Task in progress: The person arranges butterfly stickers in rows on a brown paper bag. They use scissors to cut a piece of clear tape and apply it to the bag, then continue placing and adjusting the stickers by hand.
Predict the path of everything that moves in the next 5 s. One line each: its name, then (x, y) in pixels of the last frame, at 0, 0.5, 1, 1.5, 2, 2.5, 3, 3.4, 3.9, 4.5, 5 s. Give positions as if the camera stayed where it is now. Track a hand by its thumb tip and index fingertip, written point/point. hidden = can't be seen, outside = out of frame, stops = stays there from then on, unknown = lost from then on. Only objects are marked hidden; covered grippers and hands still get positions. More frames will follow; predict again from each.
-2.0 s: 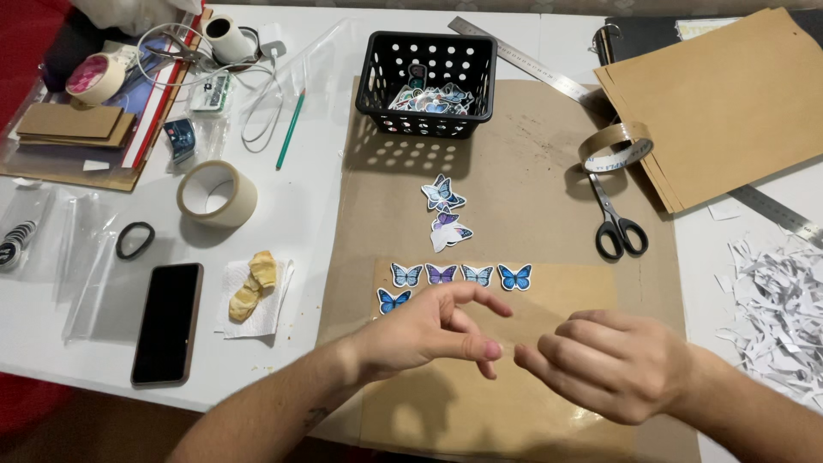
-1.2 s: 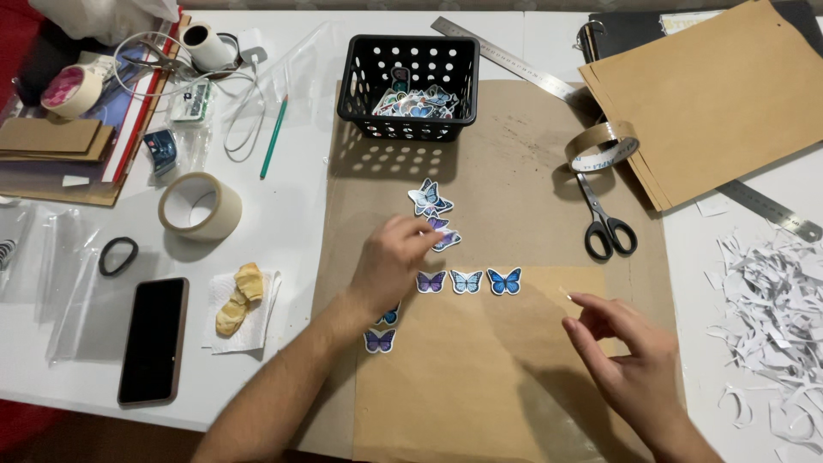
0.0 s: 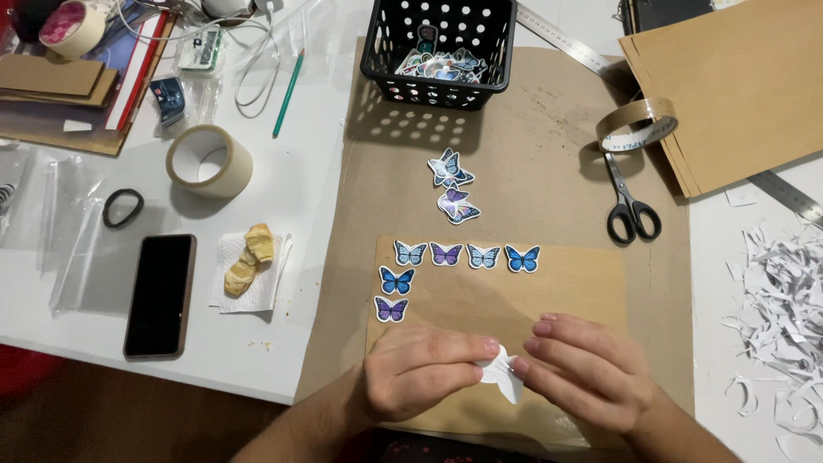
purple butterfly sticker: (500, 374) (515, 376) (593, 286) (536, 254) (527, 246) stops
black-handled scissors: (625, 202) (625, 202) (625, 202) (625, 202) (625, 202) (625, 202) (625, 202) (617, 173) (598, 176) (625, 173) (624, 347)
thin brownish roll of clear tape: (635, 125) (635, 125) (635, 125) (635, 125) (635, 125) (635, 125) (635, 125) (635, 125) (621, 135) (615, 138) (593, 275)
brown paper bag with butterfly stickers: (499, 332) (499, 332) (499, 332) (480, 327) (478, 324) (478, 323) (482, 338) stops
left hand: (470, 374)/(479, 367) (493, 377)/(505, 369) (535, 339)/(514, 284) (519, 372)/(524, 295) (531, 328)/(515, 266) (532, 324)/(520, 260) (554, 317)/(522, 252) (546, 289)/(538, 249) (533, 216)/(559, 176) (504, 236)/(516, 232) (523, 214)/(556, 189)
right hand: (527, 359)/(519, 359) (518, 372)/(518, 376) (604, 293)/(604, 291) (546, 251)/(545, 240) (538, 244)/(551, 218) (534, 246)/(550, 224) (551, 232)/(566, 217) (589, 181)/(616, 173) (593, 192)/(597, 184) (587, 135)/(595, 146) (585, 298)/(568, 302)

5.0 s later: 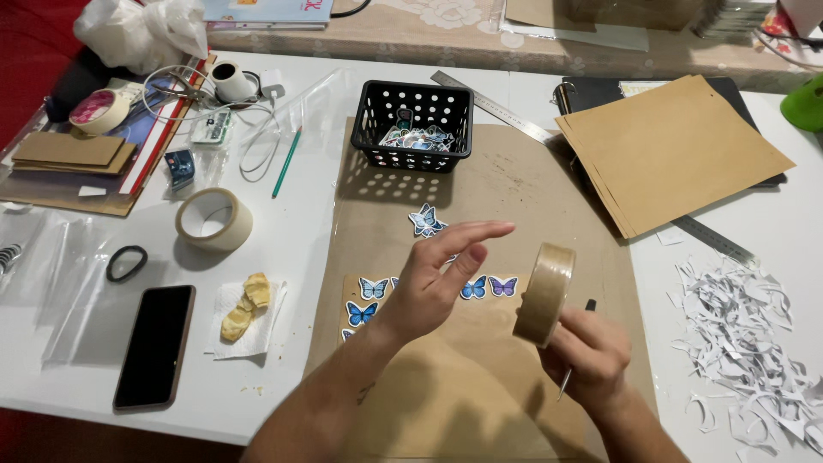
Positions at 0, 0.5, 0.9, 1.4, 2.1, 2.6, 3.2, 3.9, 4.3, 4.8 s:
black-handled scissors: (576, 354) (578, 385) (610, 376) (620, 346) (594, 328) (601, 336) (600, 338) (605, 340) stops
thin brownish roll of clear tape: (545, 295) (532, 319) (548, 324) (548, 285) (534, 285) (534, 284) stops
left hand: (484, 245)/(510, 227) (517, 258)/(544, 267) (525, 304)/(540, 288) (499, 258)/(499, 242) (496, 262)/(512, 243) (496, 251)/(505, 238) (492, 250)/(496, 228) (491, 251)/(501, 233) (491, 251)/(498, 232) (490, 241)/(502, 232)
right hand: (546, 320)/(533, 326) (554, 345)/(528, 339) (538, 371)/(527, 363) (560, 310)/(589, 309) (537, 302)/(557, 301) (546, 315)/(579, 317) (538, 303)/(569, 301) (541, 299)/(573, 294) (545, 300)/(566, 281) (536, 293)/(579, 293)

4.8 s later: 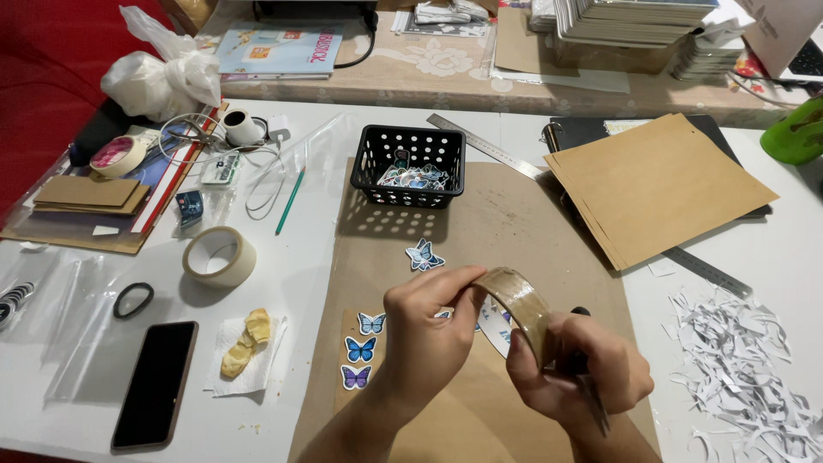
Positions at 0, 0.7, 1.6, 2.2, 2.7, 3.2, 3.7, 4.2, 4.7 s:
black-handled scissors: (584, 372) (586, 360) (585, 362) (583, 359) (585, 358) (583, 356) (590, 351) (584, 387) (568, 402)
thin brownish roll of clear tape: (513, 316) (511, 307) (511, 308) (511, 307) (511, 306) (511, 305) (507, 302) (543, 279) (542, 286)
left hand: (475, 280)/(486, 272) (472, 277)/(476, 263) (471, 277)/(476, 262) (470, 278)/(475, 262) (470, 277)/(475, 262) (470, 277)/(475, 261) (465, 273)/(462, 255) (495, 314)/(499, 285) (480, 297)/(486, 295)
right hand: (521, 330)/(562, 329) (517, 314)/(559, 314) (516, 320)/(561, 315) (517, 321)/(571, 309) (516, 321)/(567, 325) (520, 322)/(564, 314) (498, 349)/(556, 295) (517, 331)/(532, 308) (511, 329)/(517, 313)

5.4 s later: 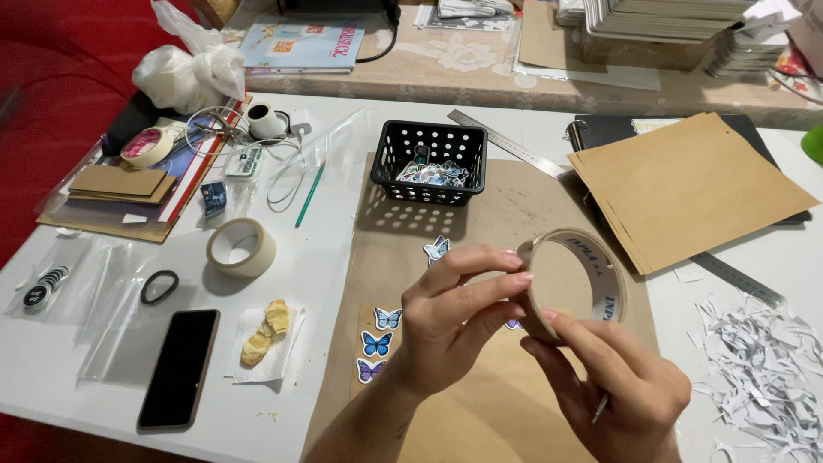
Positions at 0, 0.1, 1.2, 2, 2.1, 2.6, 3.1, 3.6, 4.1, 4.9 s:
left hand: (514, 304)/(524, 277) (514, 304)/(519, 289) (521, 301)/(528, 279) (517, 309)/(517, 301) (526, 307)/(528, 283) (512, 298)/(512, 281) (502, 290)/(508, 299) (522, 307)/(527, 294) (508, 307)/(519, 312) (506, 293)/(515, 292)
right hand: (533, 334)/(551, 317) (531, 334)/(549, 317) (540, 313)/(551, 305) (541, 326)/(553, 313) (537, 329)/(550, 314) (533, 335)/(548, 316) (529, 332)/(540, 317) (538, 329)/(552, 313) (535, 330)/(549, 319) (534, 323)/(545, 312)

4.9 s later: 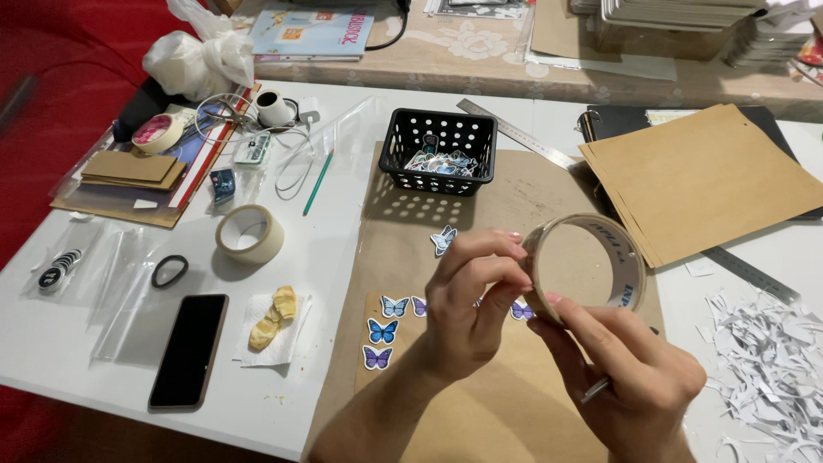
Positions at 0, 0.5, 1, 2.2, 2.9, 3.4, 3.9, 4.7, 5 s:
black-handled scissors: (601, 386) (627, 321) (575, 303) (543, 359) (583, 388) (611, 408) (693, 338) (678, 296) (660, 287)
thin brownish roll of clear tape: (583, 270) (615, 243) (523, 288) (522, 321) (516, 267) (514, 298) (566, 293) (554, 297) (534, 298)
left hand: (514, 277)/(523, 277) (533, 319)/(549, 316) (490, 247)/(485, 222) (477, 259)/(542, 251) (523, 275)/(565, 215) (495, 192)/(554, 206) (613, 231)/(587, 253) (600, 218)/(601, 244) (591, 207)/(581, 228)
right hand: (541, 310)/(552, 298) (566, 275)/(587, 275) (516, 315)/(540, 318) (498, 339)/(509, 373) unknown

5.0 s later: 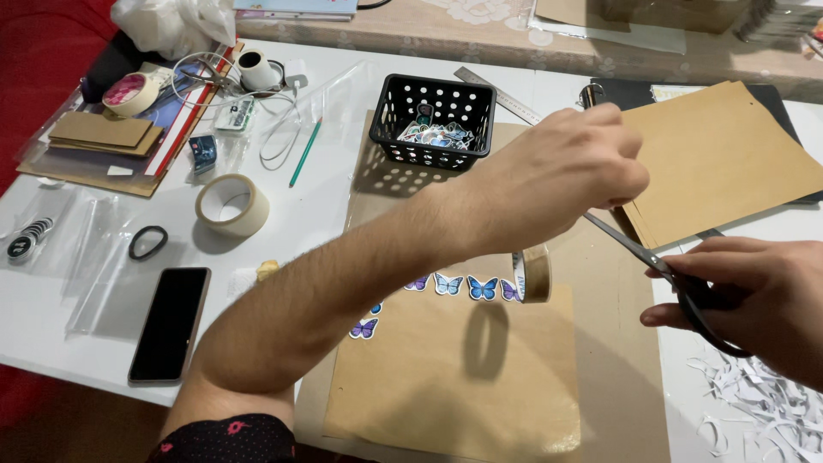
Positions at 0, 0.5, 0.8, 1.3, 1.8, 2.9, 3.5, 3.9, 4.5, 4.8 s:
black-handled scissors: (658, 265) (649, 262) (707, 255) (676, 287) (672, 279) (676, 290) (672, 280) (670, 281) (679, 277) (675, 292)
thin brownish roll of clear tape: (531, 274) (534, 257) (519, 268) (541, 257) (539, 260) (542, 252) (549, 250) (551, 257) (547, 259) (542, 250)
left hand: (595, 179)/(585, 201) (565, 215)/(613, 152) (564, 225)/(603, 120) (587, 219)/(649, 119) (587, 215)/(647, 116) (587, 217)/(630, 104) (596, 212)/(640, 102) (590, 212)/(629, 97) (566, 218)/(613, 115) (566, 209)/(623, 102)
right hand: (643, 319)/(653, 279) (640, 311)/(649, 269) (683, 305)/(701, 254) (656, 342)/(672, 301) (657, 333)/(671, 292) (657, 342)/(679, 308) (657, 330)/(676, 295) (654, 330)/(674, 298) (662, 322)/(679, 281) (659, 339)/(681, 306)

